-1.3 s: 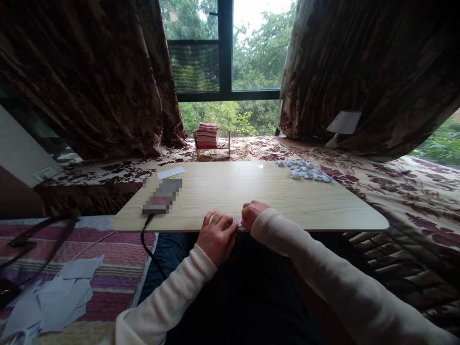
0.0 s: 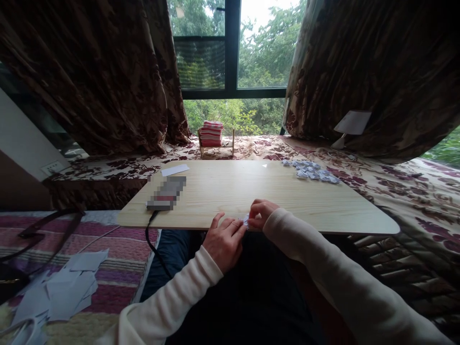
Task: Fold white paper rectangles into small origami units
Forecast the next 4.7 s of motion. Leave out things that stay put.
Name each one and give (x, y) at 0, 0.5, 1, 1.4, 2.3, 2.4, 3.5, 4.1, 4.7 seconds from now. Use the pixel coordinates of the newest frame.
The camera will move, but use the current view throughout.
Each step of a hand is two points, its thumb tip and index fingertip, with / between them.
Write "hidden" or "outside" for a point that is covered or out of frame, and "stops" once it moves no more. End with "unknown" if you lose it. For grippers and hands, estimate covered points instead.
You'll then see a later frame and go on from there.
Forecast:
left hand: (243, 239)/(250, 227) (243, 239)/(250, 228) (244, 237)/(252, 226) (244, 239)/(252, 226) (246, 230)/(250, 226) stops
right hand: (250, 222)/(250, 222) (260, 222)/(254, 220) (263, 228)/(251, 223) (258, 233)/(249, 224) (257, 228)/(249, 223) (256, 228)/(249, 224) (255, 216)/(248, 210) (253, 212)/(249, 211) (250, 218)/(248, 219)

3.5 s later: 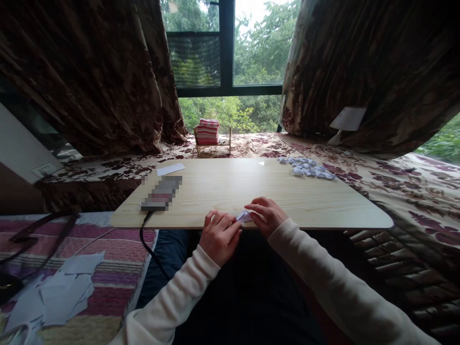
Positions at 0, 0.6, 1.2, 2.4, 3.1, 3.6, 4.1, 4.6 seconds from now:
right hand: (251, 214)/(244, 209) (249, 211)/(245, 210) (246, 217)/(245, 217) (243, 223)/(244, 219) (245, 220)/(245, 223) stops

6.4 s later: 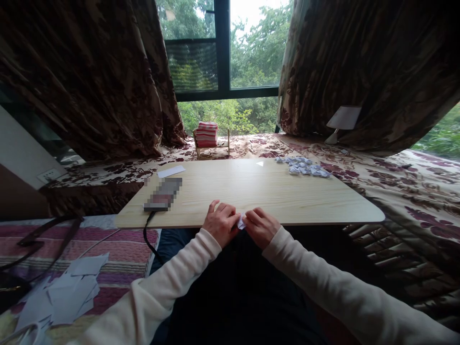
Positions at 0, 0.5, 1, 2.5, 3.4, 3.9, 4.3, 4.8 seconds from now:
left hand: (238, 223)/(241, 218) (237, 222)/(241, 218) (237, 222)/(240, 218) (238, 223)/(241, 218) (239, 224)/(240, 214) (240, 225)/(241, 214) (239, 225)/(239, 213) (235, 233)/(237, 221)

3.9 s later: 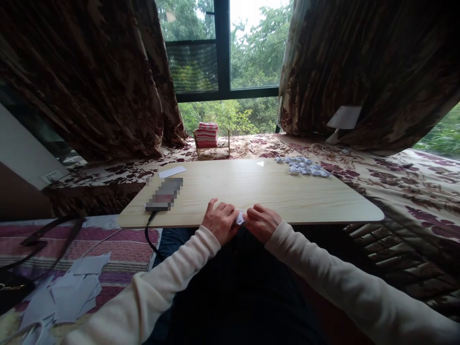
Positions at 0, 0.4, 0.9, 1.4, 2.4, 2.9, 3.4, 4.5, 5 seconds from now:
folded white origami paper: (240, 218) (239, 218) (236, 215) (234, 215) (235, 213) (237, 219) (238, 217) (243, 231) (243, 233)
left hand: (239, 224)/(240, 214) (238, 225)/(239, 213) (234, 233)/(236, 221) (236, 228)/(238, 222) (235, 228)/(239, 222) (229, 234)/(236, 229) (230, 227)/(236, 229) (232, 225)/(237, 226) (230, 227)/(234, 234)
right hand: (245, 222)/(244, 222) (249, 224)/(244, 220) (245, 229)/(237, 219) (248, 224)/(236, 217) (242, 221)/(236, 221) (251, 227)/(244, 217) (245, 227)/(240, 228) (244, 229)/(248, 238) (244, 230)/(248, 240)

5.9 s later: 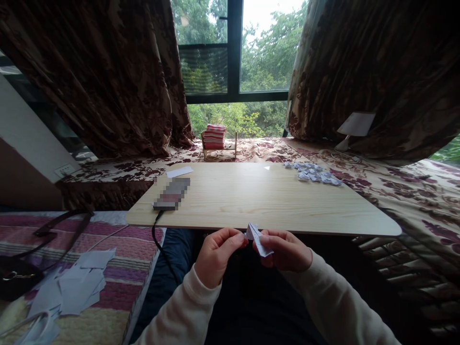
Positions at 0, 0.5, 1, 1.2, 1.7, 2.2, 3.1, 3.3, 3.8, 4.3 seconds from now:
folded white origami paper: (256, 241) (259, 239) (254, 240) (249, 230) (243, 222) (246, 222) (252, 207) (254, 208) (252, 206) (249, 212)
left hand: (243, 236)/(245, 242) (242, 233)/(245, 236) (240, 230)/(250, 232) (238, 230)/(240, 229) (238, 230)/(233, 229) (238, 231)/(236, 231) (236, 206)/(242, 205) (239, 209)/(247, 208) (240, 203)/(245, 203) (224, 219)/(228, 215)

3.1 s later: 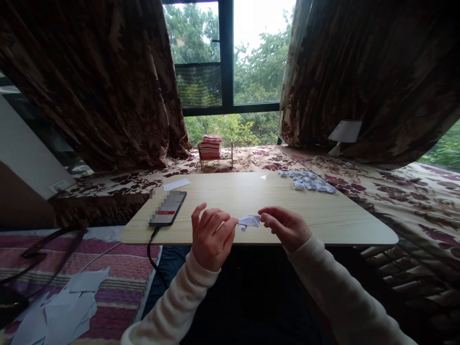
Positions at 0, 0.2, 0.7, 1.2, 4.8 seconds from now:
left hand: (232, 222)/(239, 221) (235, 224)/(243, 224) (237, 218)/(242, 217) (221, 234)/(226, 230) (196, 199)/(200, 198)

